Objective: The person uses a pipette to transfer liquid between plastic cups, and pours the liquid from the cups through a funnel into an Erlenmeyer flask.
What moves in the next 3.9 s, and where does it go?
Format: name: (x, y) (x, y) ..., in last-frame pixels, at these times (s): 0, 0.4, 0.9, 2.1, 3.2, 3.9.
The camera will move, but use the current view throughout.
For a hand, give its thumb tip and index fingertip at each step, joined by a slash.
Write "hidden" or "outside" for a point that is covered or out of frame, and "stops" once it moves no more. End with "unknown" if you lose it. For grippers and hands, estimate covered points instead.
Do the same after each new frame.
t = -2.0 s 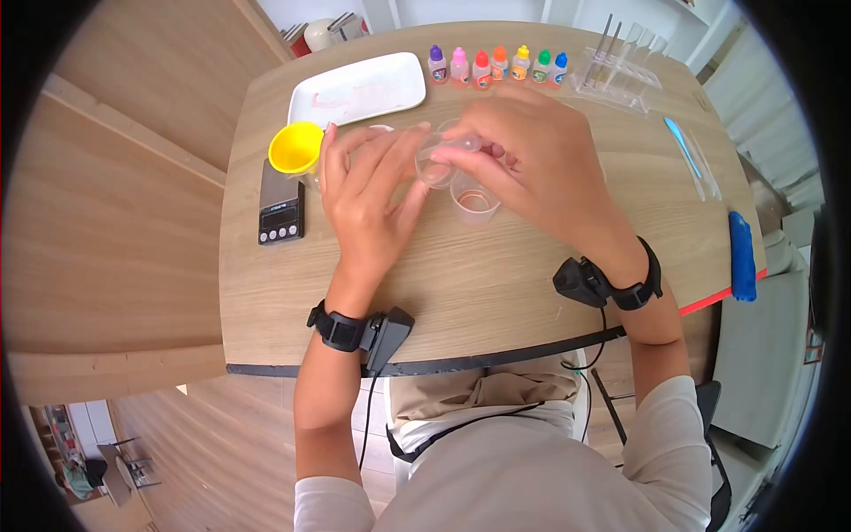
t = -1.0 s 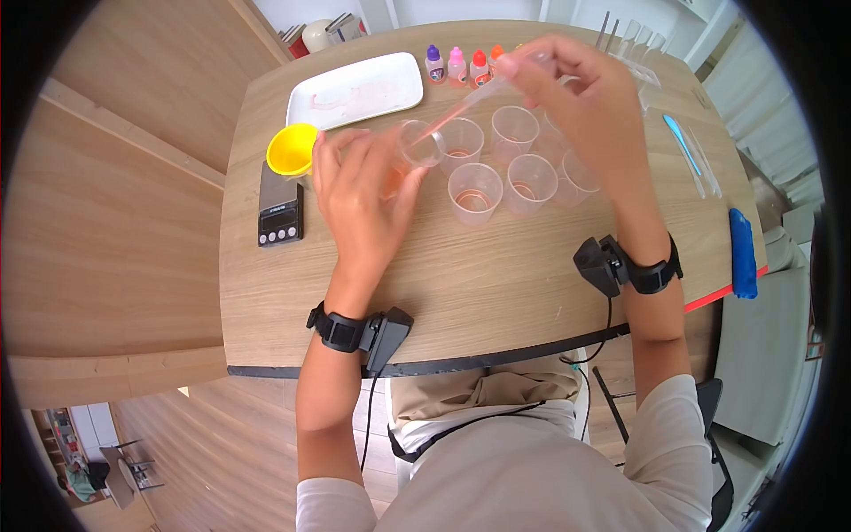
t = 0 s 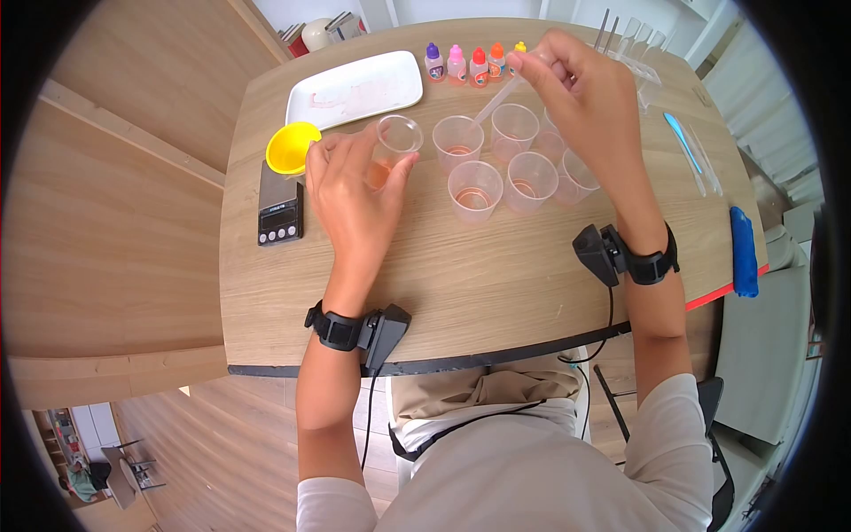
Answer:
clear plastic pipette: (509, 88) (509, 78) (439, 143) (527, 69) (551, 80) (513, 140)
clear flask with orange liquid: (388, 153) (390, 154) (411, 164) (395, 157) (396, 156) (409, 162)
left hand: (407, 161)/(386, 127) (406, 161)/(385, 128) (424, 164)/(414, 126) (411, 162)/(390, 126) (410, 162)/(390, 128) (426, 165)/(408, 127)
right hand: (507, 58)/(532, 78) (522, 48)/(546, 69) (440, 151)/(465, 132) (583, 16)/(585, 38) (560, 40)/(586, 59) (542, 129)/(564, 104)

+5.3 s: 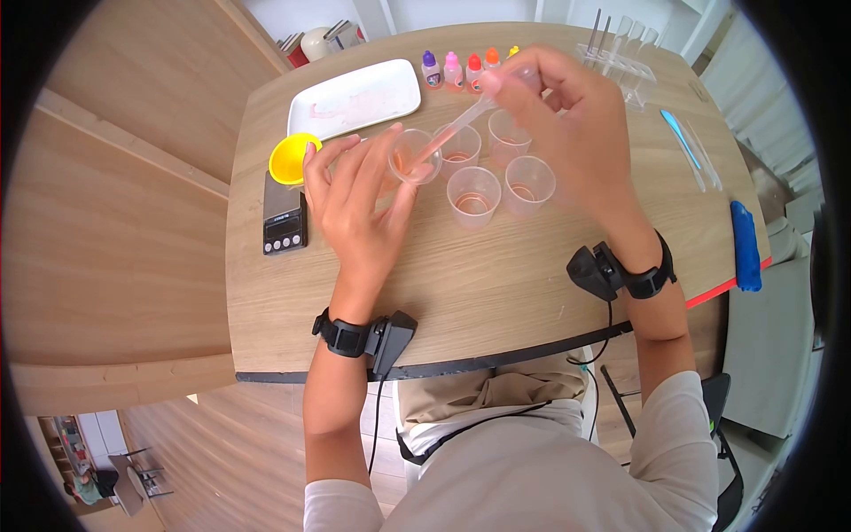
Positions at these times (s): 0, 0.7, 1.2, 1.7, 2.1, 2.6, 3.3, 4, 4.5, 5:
clear plastic pipette: (468, 117) (583, 49) (597, 78) (585, 85) (555, 51) (514, 99) (457, 133) (426, 158) (429, 168) (421, 165)
right hand: (478, 87)/(496, 96) (637, 11)/(633, 36) (612, 38)/(640, 65) (589, 41)/(622, 65) (611, 17)/(617, 37) (553, 55)/(559, 63) (487, 122)/(485, 103) (446, 174)/(454, 161) (440, 181)/(457, 162) (433, 164)/(461, 156)

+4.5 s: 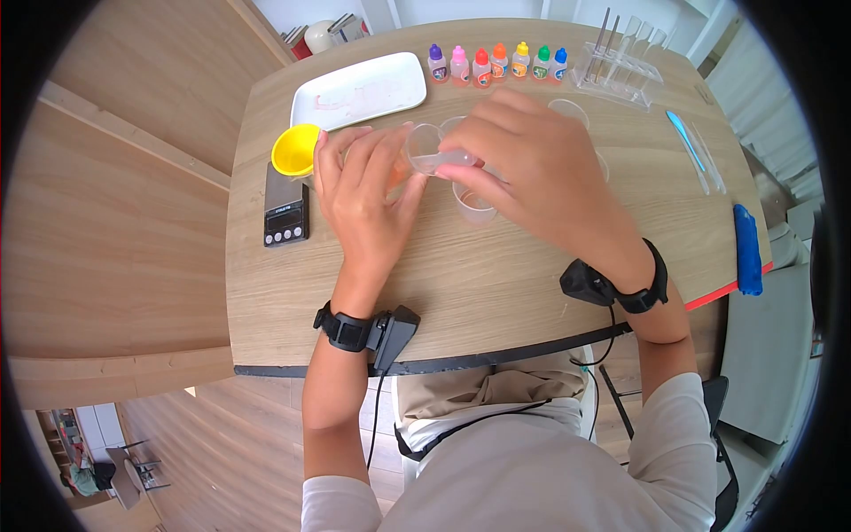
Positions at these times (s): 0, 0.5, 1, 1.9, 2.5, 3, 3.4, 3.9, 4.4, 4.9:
right hand: (447, 173)/(465, 155) (441, 156)/(469, 149) stops

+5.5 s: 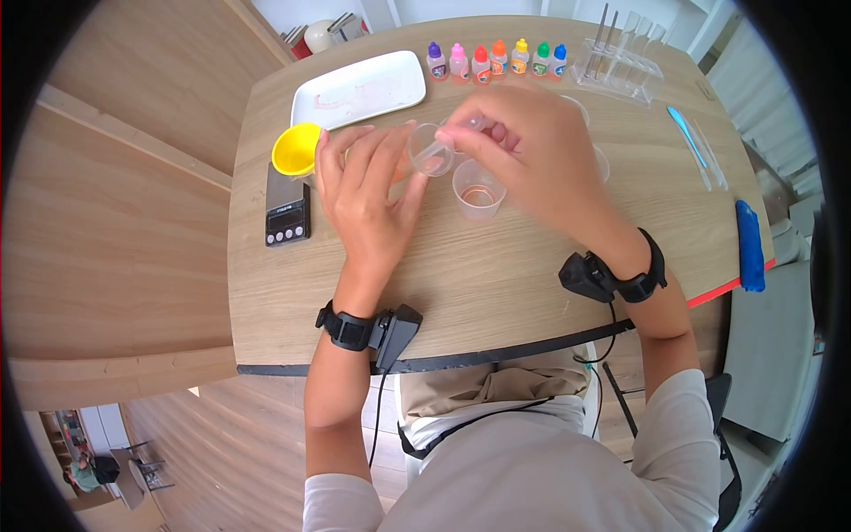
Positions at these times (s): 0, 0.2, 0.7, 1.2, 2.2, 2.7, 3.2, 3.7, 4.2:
clear plastic pipette: (436, 146) (448, 134) (507, 79) (527, 74) (510, 86) (501, 94) (481, 108) (432, 149) (443, 131)
left hand: (416, 168)/(414, 126) (419, 167)/(413, 126) (420, 166)/(408, 129) (417, 163)/(399, 134) unknown
right hand: (445, 140)/(471, 135) (454, 127)/(480, 124) (542, 40)/(542, 51) (558, 37)/(563, 44) (512, 59)/(536, 73) (508, 63)/(533, 77) (524, 82)/(532, 70) (438, 160)/(467, 146) (450, 126)/(476, 124)

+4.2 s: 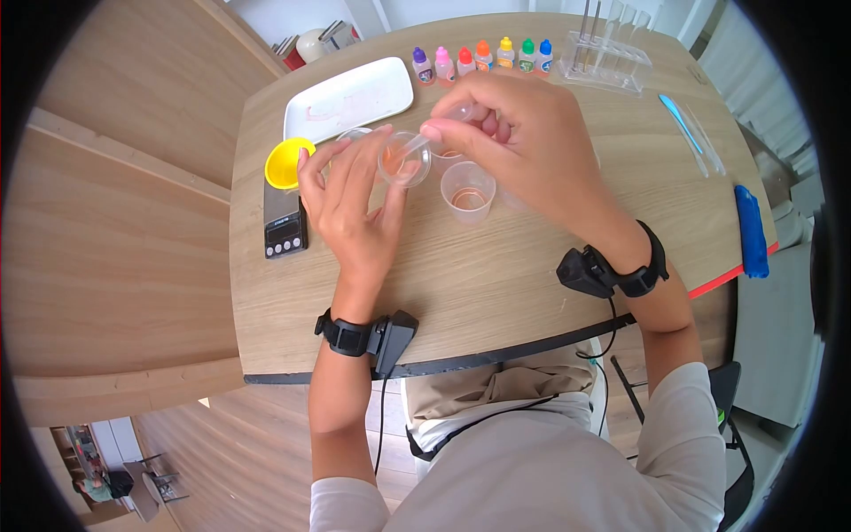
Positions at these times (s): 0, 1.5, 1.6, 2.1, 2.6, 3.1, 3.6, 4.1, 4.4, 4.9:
clear plastic pipette: (422, 140) (538, 77) (538, 77) (533, 45) (424, 148) (418, 163) (420, 156) (438, 128) (447, 117) (497, 71)
right hand: (427, 134)/(455, 129) (552, 32)/(580, 50) (552, 32)/(580, 51) (563, 14)/(586, 42) (439, 151)/(452, 131) (417, 174)/(443, 158) (423, 157)/(446, 148) (441, 116)/(464, 109) (456, 93)/(477, 96) (551, 11)/(558, 41)

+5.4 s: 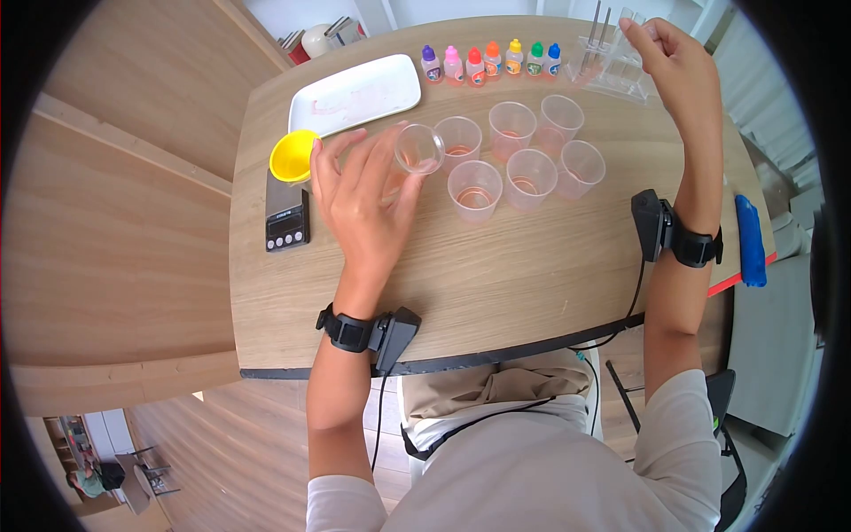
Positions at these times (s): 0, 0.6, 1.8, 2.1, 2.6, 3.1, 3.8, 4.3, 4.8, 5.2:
clear plastic pipette: (605, 63) (589, 75) (536, 82) (458, 133) (434, 158) (450, 138) (527, 96) (523, 115) (517, 112) (518, 103)
right hand: (626, 22)/(649, 55) (600, 30)/(635, 56) (596, 32)/(589, 46) (472, 122)/(486, 105) (441, 157)/(469, 146) (451, 122)/(481, 121) (565, 27)/(577, 56) (510, 74)/(547, 93) (518, 66)/(545, 84) (550, 40)/(564, 69)

